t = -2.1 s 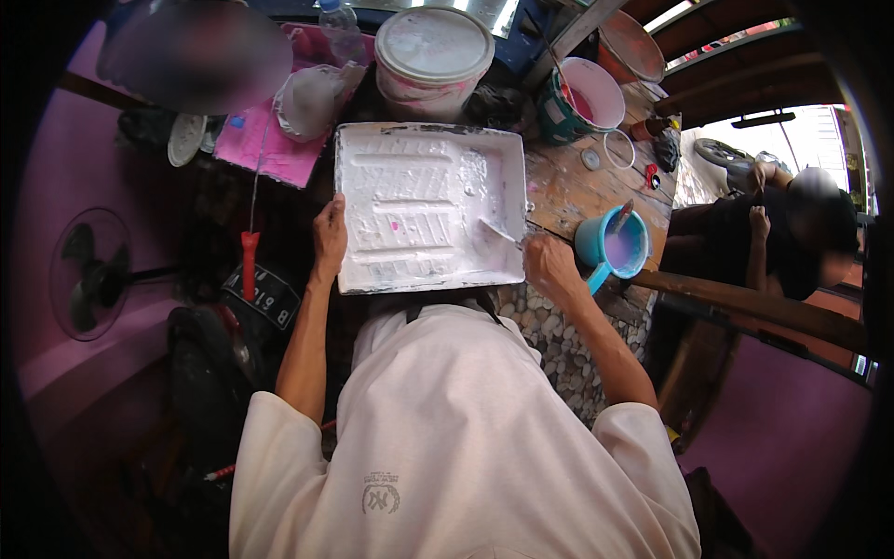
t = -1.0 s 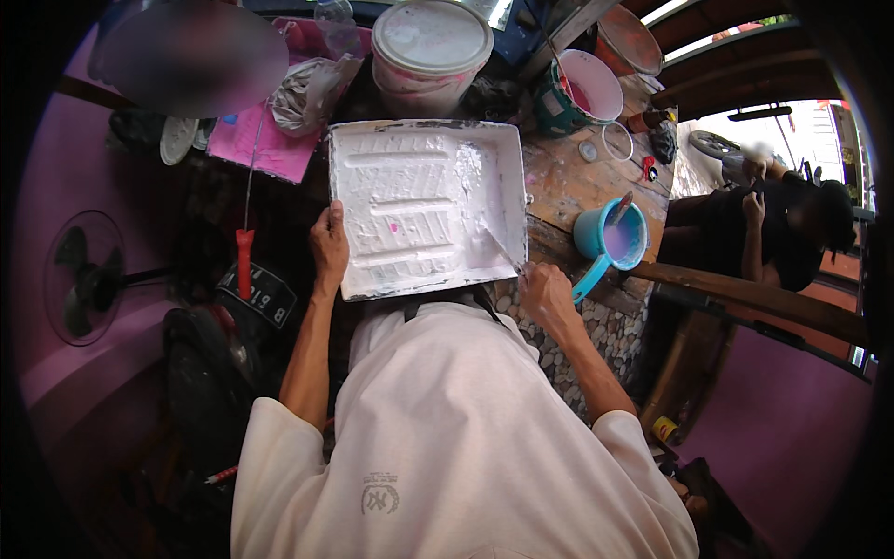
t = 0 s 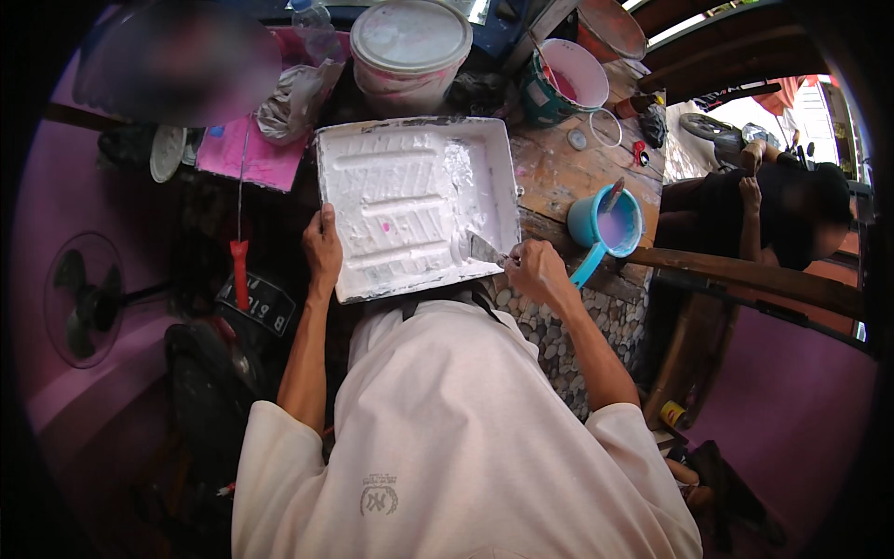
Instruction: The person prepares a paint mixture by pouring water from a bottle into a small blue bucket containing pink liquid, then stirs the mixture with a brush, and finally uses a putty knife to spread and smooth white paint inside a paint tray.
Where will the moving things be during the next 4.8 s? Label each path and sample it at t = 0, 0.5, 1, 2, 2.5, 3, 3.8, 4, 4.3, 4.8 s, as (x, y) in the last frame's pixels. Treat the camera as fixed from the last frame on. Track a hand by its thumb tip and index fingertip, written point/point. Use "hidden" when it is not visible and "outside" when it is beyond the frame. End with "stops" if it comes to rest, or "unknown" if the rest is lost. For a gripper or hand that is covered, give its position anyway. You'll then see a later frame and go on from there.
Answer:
metal putty knife: (499, 257) (510, 239) (510, 216) (492, 153) (493, 160) (499, 249) (501, 248) (497, 250) (492, 251) (477, 244)
right hand: (516, 258)/(519, 260) (532, 240)/(533, 238) (534, 216)/(540, 217) (519, 168)/(520, 172) (518, 174)/(517, 175) (519, 263)/(521, 259) (525, 258)/(529, 261) (517, 257)/(526, 257) (514, 255)/(518, 257) (499, 265)/(499, 259)

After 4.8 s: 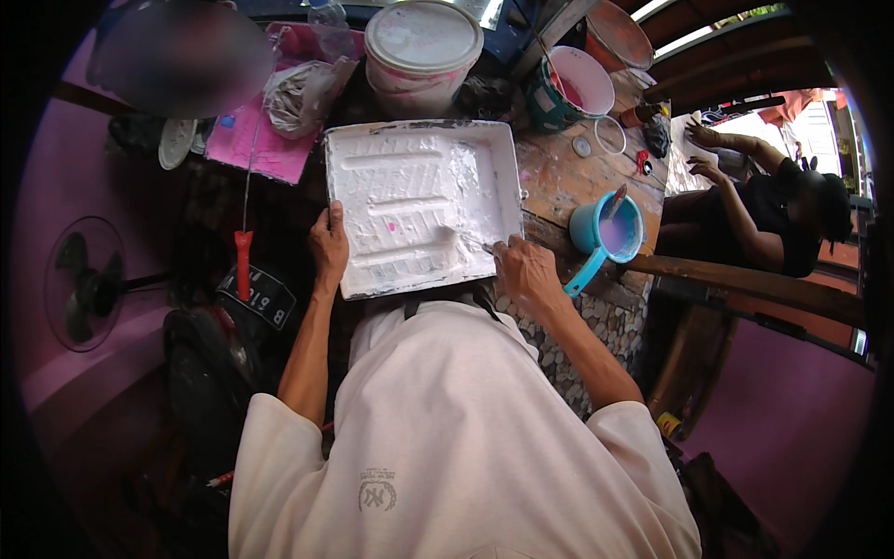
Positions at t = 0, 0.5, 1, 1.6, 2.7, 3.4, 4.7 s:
metal putty knife: (479, 243) (505, 210) (515, 240) (499, 248) (508, 257) (489, 243) (503, 246)
right hand: (500, 264)/(501, 259) (523, 223)/(526, 225) (530, 251)/(534, 254) (519, 252)/(524, 253) (528, 257)/(530, 255) (512, 251)/(509, 245) (532, 242)/(533, 238)

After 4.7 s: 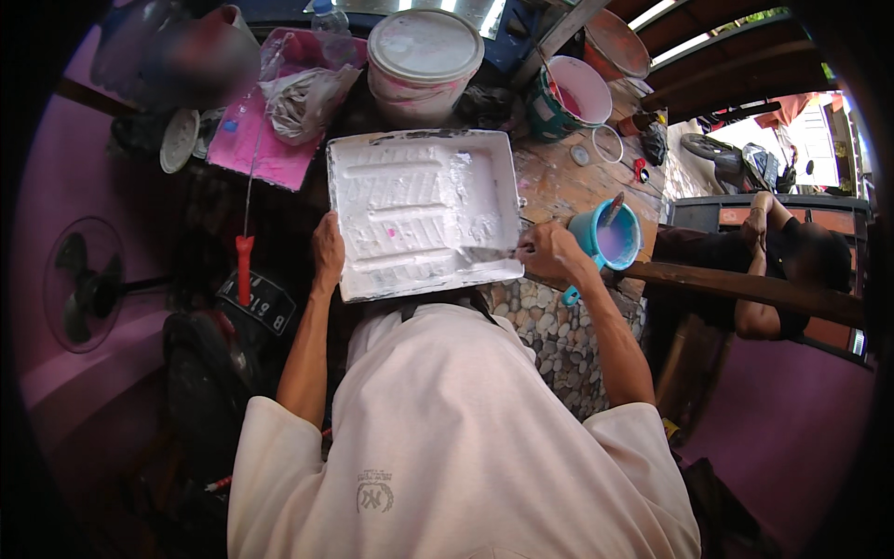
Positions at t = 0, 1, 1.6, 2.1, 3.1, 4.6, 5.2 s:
metal putty knife: (501, 253) (502, 235) (499, 225) (496, 196) (505, 213) (520, 243) (515, 240)
left hand: (331, 213)/(337, 215) (332, 215)/(338, 217) (332, 214)/(338, 215) (332, 215)/(339, 217) (332, 214)/(338, 216) (342, 230)/(343, 232) (342, 227)/(342, 230)
right hand: (530, 249)/(531, 245) (524, 238)/(526, 241) (520, 227)/(522, 229) (511, 211)/(513, 213) (519, 227)/(524, 230) (530, 248)/(536, 247) (529, 246)/(529, 236)

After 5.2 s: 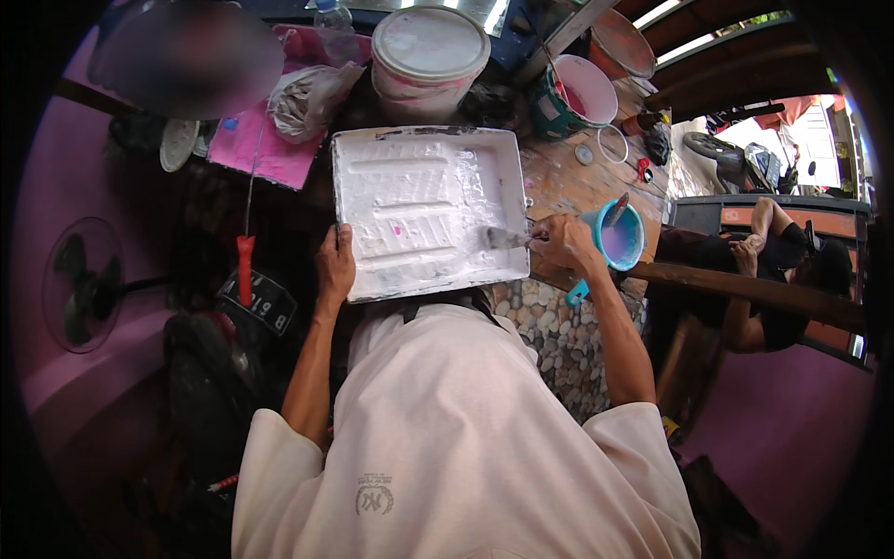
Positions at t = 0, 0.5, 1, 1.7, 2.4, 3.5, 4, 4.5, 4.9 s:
metal putty knife: (520, 239) (503, 209) (491, 195) (493, 174) (515, 254) (510, 229) (500, 210) (492, 226) (517, 222)
right hand: (533, 246)/(533, 235) (524, 228)/(524, 228) (505, 211)/(509, 213) (514, 190)/(517, 195) (529, 254)/(534, 252) (522, 226)/(526, 221) (508, 210)/(512, 210) (507, 230)/(512, 231) (538, 229)/(539, 220)

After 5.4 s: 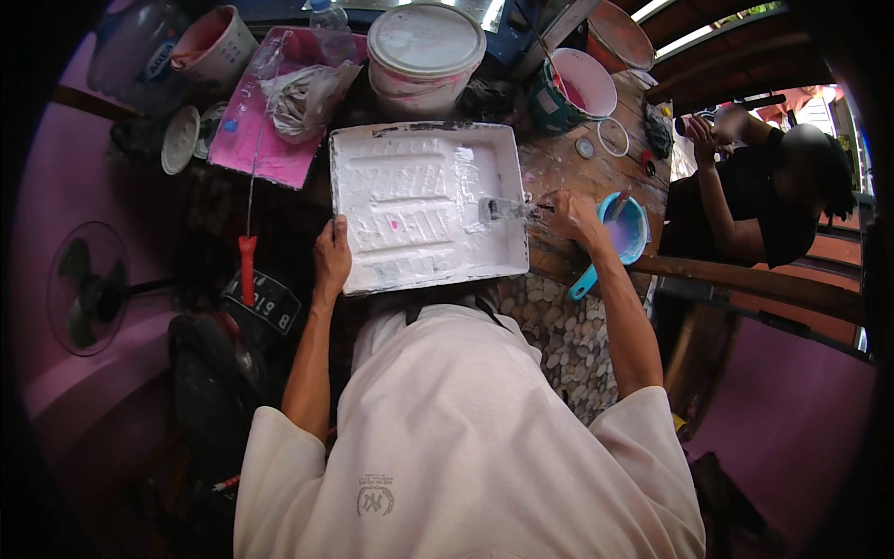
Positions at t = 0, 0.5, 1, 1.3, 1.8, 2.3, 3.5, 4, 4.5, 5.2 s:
metal putty knife: (522, 210) (513, 244) (509, 240) (521, 234) (502, 221) (492, 202) (500, 236) (508, 246) (496, 270) (502, 263)
left hand: (340, 218)/(343, 224) (340, 217)/(342, 226) (341, 216)/(343, 225) (339, 216)/(343, 225) (341, 216)/(343, 225) (342, 218)/(344, 227) (343, 238)/(343, 242) stops
right hand: (541, 215)/(538, 205) (541, 242)/(537, 232) (526, 249)/(528, 250) (540, 239)/(544, 240) (514, 236)/(516, 238) (508, 217)/(510, 218) (519, 258)/(517, 245) (526, 270)/(523, 258) (509, 286)/(512, 280) (527, 270)/(525, 264)

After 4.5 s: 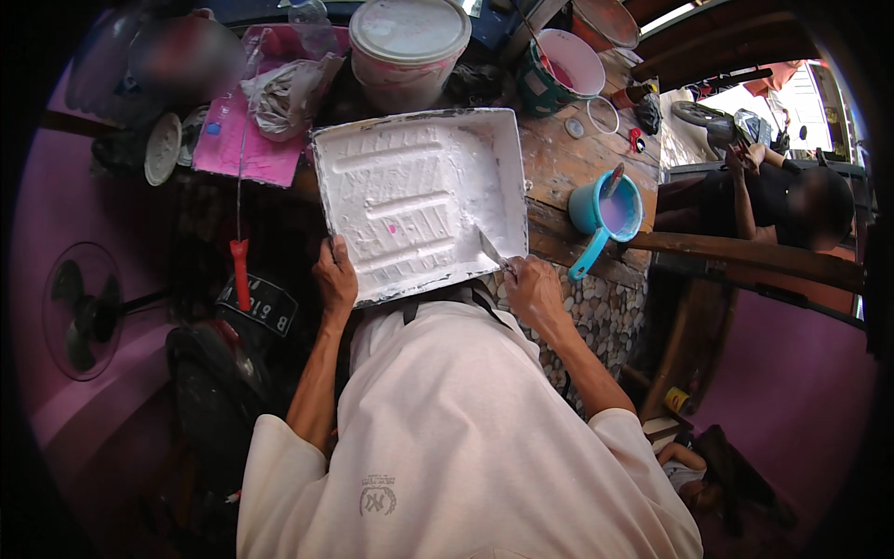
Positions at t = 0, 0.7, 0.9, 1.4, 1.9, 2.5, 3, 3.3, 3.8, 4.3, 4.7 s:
metal putty knife: (497, 259) (503, 251) (523, 235) (510, 226) (512, 222) (515, 247) (522, 235) (527, 232) (511, 245) (524, 219) (512, 237)
right hand: (511, 274)/(513, 268) (529, 257)/(526, 251) (538, 244)/(535, 236) (532, 234)/(530, 229) (529, 235)/(532, 238) (532, 254)/(537, 257) (533, 247)/(540, 247) (544, 240)/(547, 235) (530, 254)/(535, 255) (540, 237)/(542, 238) (527, 248)/(527, 250)

